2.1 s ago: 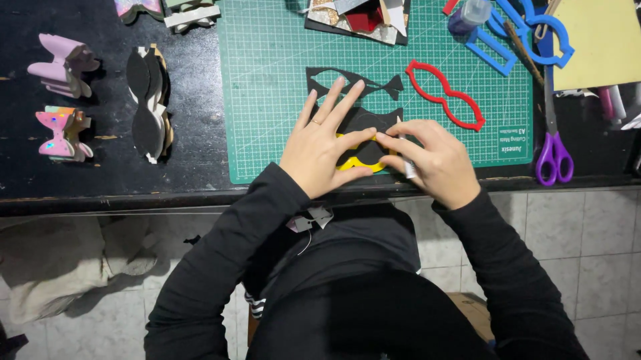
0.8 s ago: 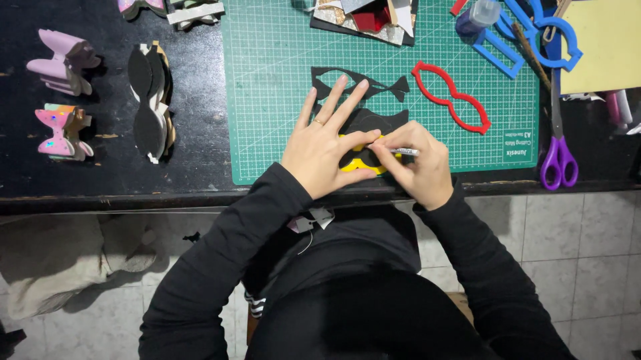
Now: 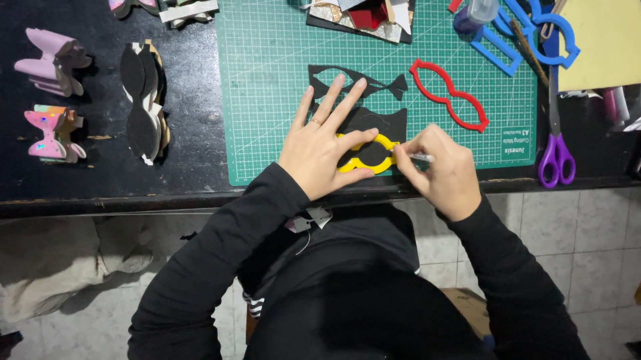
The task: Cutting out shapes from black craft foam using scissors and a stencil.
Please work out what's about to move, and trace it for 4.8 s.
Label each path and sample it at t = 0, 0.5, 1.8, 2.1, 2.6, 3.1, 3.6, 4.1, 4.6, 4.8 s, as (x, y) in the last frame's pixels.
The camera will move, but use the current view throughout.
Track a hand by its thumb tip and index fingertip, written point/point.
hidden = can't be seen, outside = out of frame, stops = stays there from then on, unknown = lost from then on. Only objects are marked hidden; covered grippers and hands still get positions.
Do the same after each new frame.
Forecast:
yellow bow stencil: (354, 153) (352, 155) (359, 156) (361, 155) (359, 167) (341, 243) (406, 180) (517, 59) (525, 44) (525, 44)
white pen: (417, 156) (407, 148) (405, 130) (411, 135) (485, 149) (395, 225) (452, 187) (532, 104) (504, 81) (490, 83)
left hand: (372, 174)/(371, 137) (370, 173)/(370, 135) (367, 175)/(368, 136) (367, 174)/(368, 136) (357, 191)/(353, 143) (344, 252)/(337, 212) (362, 251)/(352, 188) (315, 199)/(310, 163) (309, 194)/(305, 164) (313, 201)/(308, 171)
right hand: (397, 148)/(414, 148) (387, 146)/(406, 142) (387, 142)/(400, 132) (389, 151)/(401, 140) (461, 142)/(471, 136) (369, 246)/(370, 214) (416, 187)/(430, 159) (502, 102)/(528, 86) (499, 96)/(506, 85) (479, 98)/(497, 84)

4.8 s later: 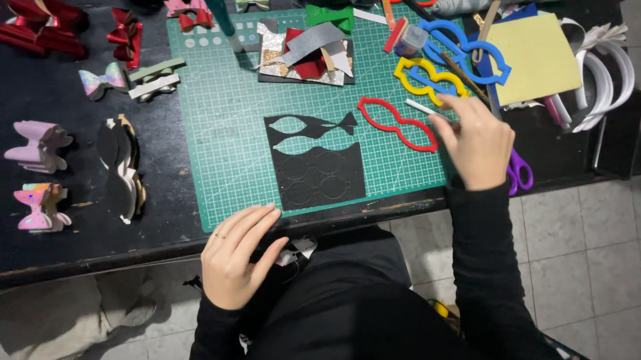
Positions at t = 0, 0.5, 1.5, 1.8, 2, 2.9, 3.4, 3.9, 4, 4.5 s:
white pen: (425, 109) (405, 113) stops
black craft foam sheet: (317, 161) (317, 161) (339, 155) (334, 152) (331, 156) (320, 153) (314, 144) stops
purple-handled scissors: (516, 160) (516, 160) (516, 160) (516, 160) (516, 160) (505, 132) (381, 227) (353, 221) stops
left hand: (282, 237)/(272, 210) (291, 254)/(264, 206) (326, 191)/(338, 165) (333, 185)/(330, 175) (330, 176)/(323, 170) (322, 175)/(323, 162) (315, 167)/(319, 152) (317, 168)/(319, 156) stops
right hand: (426, 121)/(438, 107) (371, 159)/(378, 131) (349, 136)/(338, 106) (334, 127)/(321, 99) (329, 133)/(312, 90) (509, 167)/(523, 135) (374, 281)/(378, 249) (348, 274)/(351, 240) stops

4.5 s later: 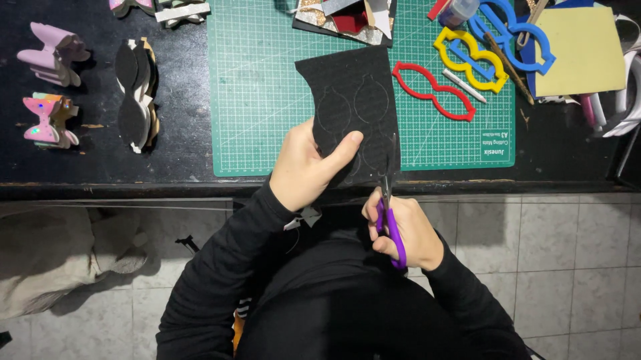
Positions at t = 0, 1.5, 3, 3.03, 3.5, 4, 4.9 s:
black craft foam sheet: (355, 114) (349, 129) (338, 138) (338, 138) (335, 136) (338, 134) (344, 137)
left hand: (357, 139)/(359, 126) (360, 153)/(359, 147) (353, 160)/(358, 162) (353, 160)/(358, 162) (350, 160)/(352, 155) (352, 159)/(355, 156) (354, 164)/(354, 153)
right hand: (375, 249)/(376, 222) (378, 246)/(372, 220) (375, 242)/(360, 219) (376, 241)/(360, 219) (375, 241)/(368, 224) (389, 244)/(373, 220) (394, 251)/(388, 226)

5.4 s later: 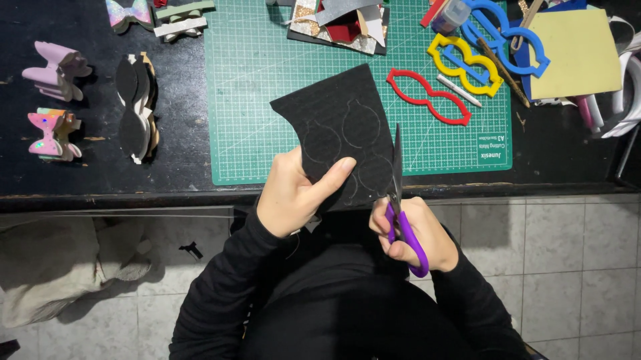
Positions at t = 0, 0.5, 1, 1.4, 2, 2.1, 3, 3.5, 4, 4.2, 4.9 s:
black craft foam sheet: (340, 139) (343, 142) (344, 144) (349, 147) (351, 151) (353, 151) (361, 155) (361, 155) (357, 159) (353, 161) (352, 164)
left hand: (350, 165)/(346, 157) (351, 169)/(349, 155) (348, 171)/(345, 159) (350, 174)/(347, 161) (351, 175)/(343, 165) (351, 176)/(343, 166) (357, 179)/(354, 170) (359, 179)/(352, 172) (359, 184)/(350, 175) stops
right hand: (393, 253)/(393, 233) (405, 256)/(397, 232) (405, 257)/(405, 235) (406, 263)/(414, 237) (414, 256)/(414, 229) (416, 258)/(418, 230) (423, 260)/(425, 226) (422, 259)/(429, 225) (400, 260)/(401, 236) (390, 259)/(378, 238) (379, 251)/(369, 238)

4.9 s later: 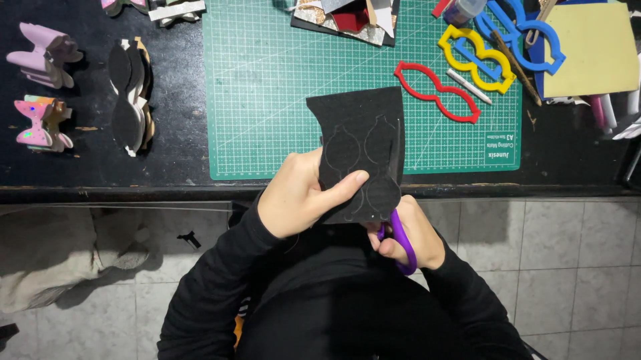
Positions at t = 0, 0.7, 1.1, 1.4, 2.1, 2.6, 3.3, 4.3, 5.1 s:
black craft foam sheet: (360, 156) (358, 154) (360, 162) (360, 161) (360, 172) (359, 172) (361, 174) (359, 174) (355, 177)
purple-handled scissors: (395, 195) (392, 193) (396, 204) (395, 202) (395, 184) (397, 191) (393, 178) (395, 182) (401, 189)
left hand: (361, 178)/(355, 169) (362, 177)/(355, 171) (363, 184)/(358, 177) (364, 187)/(360, 175) (354, 169)/(321, 192) (351, 169)/(309, 192) (355, 173)/(330, 197) (352, 171)/(321, 196) (350, 172)/(311, 194)
right hand: (384, 248)/(373, 232) (377, 247)/(377, 229) (384, 248)/(365, 225) (383, 243)/(369, 228) (390, 242)/(358, 195) (390, 253)/(354, 196) (379, 237)/(348, 204) (388, 241)/(364, 211) (396, 240)/(379, 222)

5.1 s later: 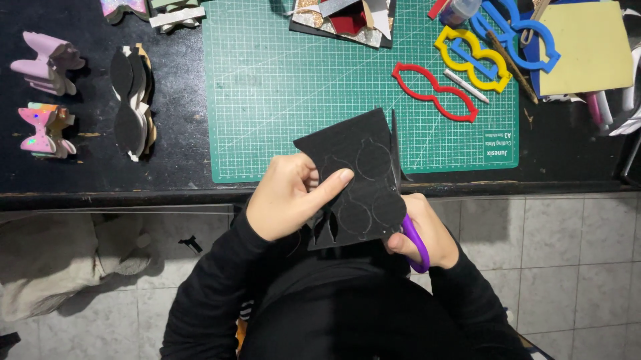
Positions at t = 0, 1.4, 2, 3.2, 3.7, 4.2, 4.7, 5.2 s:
black craft foam sheet: (354, 179) (348, 192) (349, 197) (349, 206) (353, 208) (352, 205) (354, 204) (358, 191)
purple-handled scissors: (399, 190) (396, 196) (402, 201) (407, 204) (400, 203) (395, 192) stops
left hand: (348, 175)/(310, 197) (343, 190)/(293, 202) (342, 191)/(295, 197) (341, 200)/(299, 197) (352, 200)/(303, 203) (354, 195)/(307, 201) (355, 194)/(309, 201) (357, 182)/(347, 190)
right hand: (395, 241)/(379, 223) (410, 254)/(395, 224) (408, 257)/(417, 233) (426, 263)/(437, 236) (403, 266)/(400, 240) (400, 257)/(379, 198) (387, 246)/(361, 205) (394, 242)/(375, 222)

